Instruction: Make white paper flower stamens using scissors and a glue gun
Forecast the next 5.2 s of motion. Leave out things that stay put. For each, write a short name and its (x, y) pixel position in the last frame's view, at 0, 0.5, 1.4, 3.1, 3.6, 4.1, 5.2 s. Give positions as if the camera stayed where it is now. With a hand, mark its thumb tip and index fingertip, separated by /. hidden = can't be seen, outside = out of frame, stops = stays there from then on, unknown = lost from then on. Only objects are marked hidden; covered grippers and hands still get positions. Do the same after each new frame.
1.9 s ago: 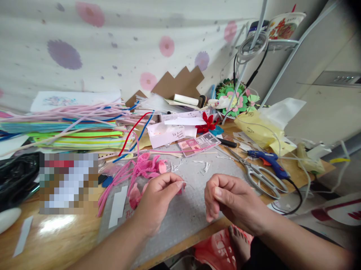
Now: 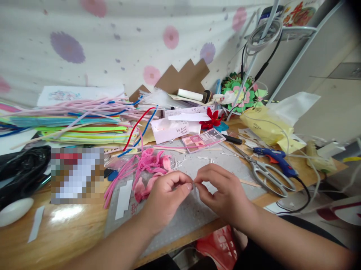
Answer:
large silver scissors: (259, 167) (259, 167) (258, 165) hidden hidden (233, 224) (256, 170)
small white paper piece: (193, 184) (194, 185) (192, 178) (184, 178) (186, 179) (185, 173) (197, 187)
left hand: (192, 183)/(195, 188) (192, 183)/(196, 187) (191, 178)/(192, 182) (188, 177)/(185, 183) (189, 178)/(185, 183) (184, 171)/(184, 176) (194, 186)/(197, 190)
right hand: (201, 182)/(196, 187) (200, 185)/(193, 187) (266, 171)/(261, 165) unknown

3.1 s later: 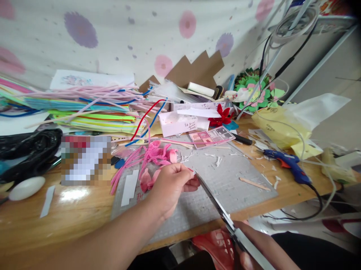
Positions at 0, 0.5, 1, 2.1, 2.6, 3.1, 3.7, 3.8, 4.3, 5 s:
large silver scissors: hidden hidden (243, 224) (269, 172) stops
small white paper piece: (193, 173) (195, 173) (194, 167) (207, 182) (207, 181) (210, 184) (208, 183) (210, 181) (210, 201) (201, 179)
left hand: (197, 171)/(194, 177) (198, 172)/(194, 177) (194, 165)/(194, 170) (204, 182)/(206, 185) (204, 181)/(210, 184) (207, 183)/(211, 188) (206, 183)/(210, 188) (206, 182)/(210, 188) (210, 196)/(212, 204) (201, 178)/(202, 184)

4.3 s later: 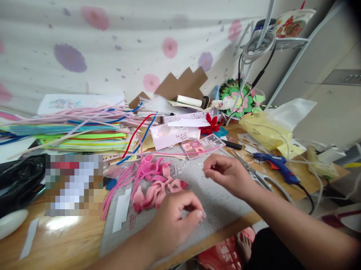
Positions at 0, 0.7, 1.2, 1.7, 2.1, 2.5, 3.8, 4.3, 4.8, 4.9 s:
small white paper piece: (202, 218) (193, 193) (197, 199) (194, 193) (187, 188) (194, 192) (184, 180) (186, 183) (182, 177) (183, 179)
thin rolled white paper stem: hidden hidden hidden hidden hidden hidden (191, 180) (196, 183) (204, 183) (207, 190)
left hand: (201, 212)/(205, 221) (193, 192)/(194, 199) (197, 198)/(197, 202) (193, 192)/(192, 198) (185, 186)/(188, 187) (192, 189)/(194, 192) (184, 179)/(185, 188) (185, 181)/(187, 188) (182, 179)/(185, 182) (183, 179)/(184, 181)
right hand: (203, 173)/(204, 177) (204, 188)/(200, 188) (201, 198)/(201, 202) (212, 164)/(208, 164) (205, 165)/(204, 168) (204, 195)/(204, 195) (215, 165)/(218, 174) (209, 192)/(203, 181) (207, 185)/(208, 190) (213, 188)/(209, 188)

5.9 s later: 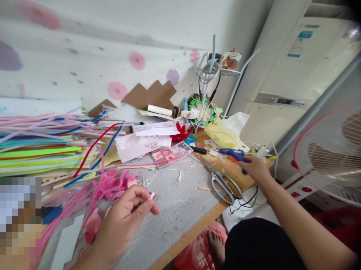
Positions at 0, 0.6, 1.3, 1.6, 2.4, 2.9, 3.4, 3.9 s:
blue hot glue gun: (235, 155) (202, 200) (198, 205) (200, 204) (202, 203) (201, 204) (221, 175) (226, 159)
small white paper piece: (152, 196) (152, 197) (157, 202) (158, 203) (157, 203) (157, 203) (154, 199) (154, 195)
left hand: (151, 197)/(149, 199) (153, 198)/(151, 206) (157, 205)/(156, 209) (156, 206)/(156, 207) (157, 207)/(156, 212) (158, 208)/(156, 211) (154, 201)/(155, 212) (152, 196)/(153, 209)
right hand: (237, 162)/(240, 162) (194, 217)/(193, 206) (192, 222)/(188, 209) (194, 224)/(192, 204) (196, 219)/(196, 199) (198, 219)/(192, 201) (216, 184)/(220, 183) (226, 162)/(227, 163)

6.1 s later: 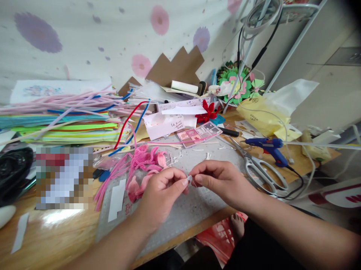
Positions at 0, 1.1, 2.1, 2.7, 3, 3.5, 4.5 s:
small white paper piece: (188, 178) (192, 185) (191, 189) (195, 189) (192, 186) (191, 185) (190, 183)
thin rolled white paper stem: (191, 181) (195, 196) (192, 192) (195, 191) (193, 189) stops
left hand: (187, 179)/(188, 186) (189, 185)/(190, 194) (187, 188)/(190, 197) (189, 188)/(196, 194) (187, 186)/(191, 195) (187, 185)/(189, 195) (187, 183)/(189, 194)
right hand: (194, 178)/(192, 181) (196, 180)/(194, 188) (192, 195)/(196, 192) (196, 187)/(198, 191) (195, 185)/(195, 190) (192, 187)/(193, 189) (192, 181)/(192, 189)

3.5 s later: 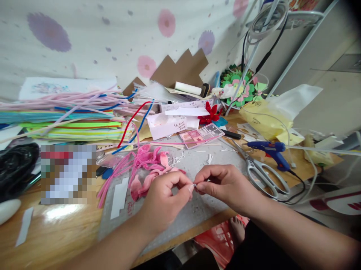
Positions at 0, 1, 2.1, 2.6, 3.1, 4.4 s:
blue hot glue gun: (271, 150) (271, 150) (271, 150) (272, 148) (286, 173) (247, 190)
small white paper piece: (194, 185) (194, 183) (194, 184) (190, 175) (188, 177) (191, 182)
left hand: (190, 186)/(192, 195) (190, 184)/(192, 195) (191, 184)/(193, 194) (187, 174)/(188, 186) (185, 176)/(187, 185) (187, 183)/(191, 190)
right hand: (195, 187)/(196, 189) (196, 181)/(195, 189) (198, 181)/(195, 186) (280, 156)/(284, 156) (249, 184)/(247, 169) (231, 195)/(238, 201)

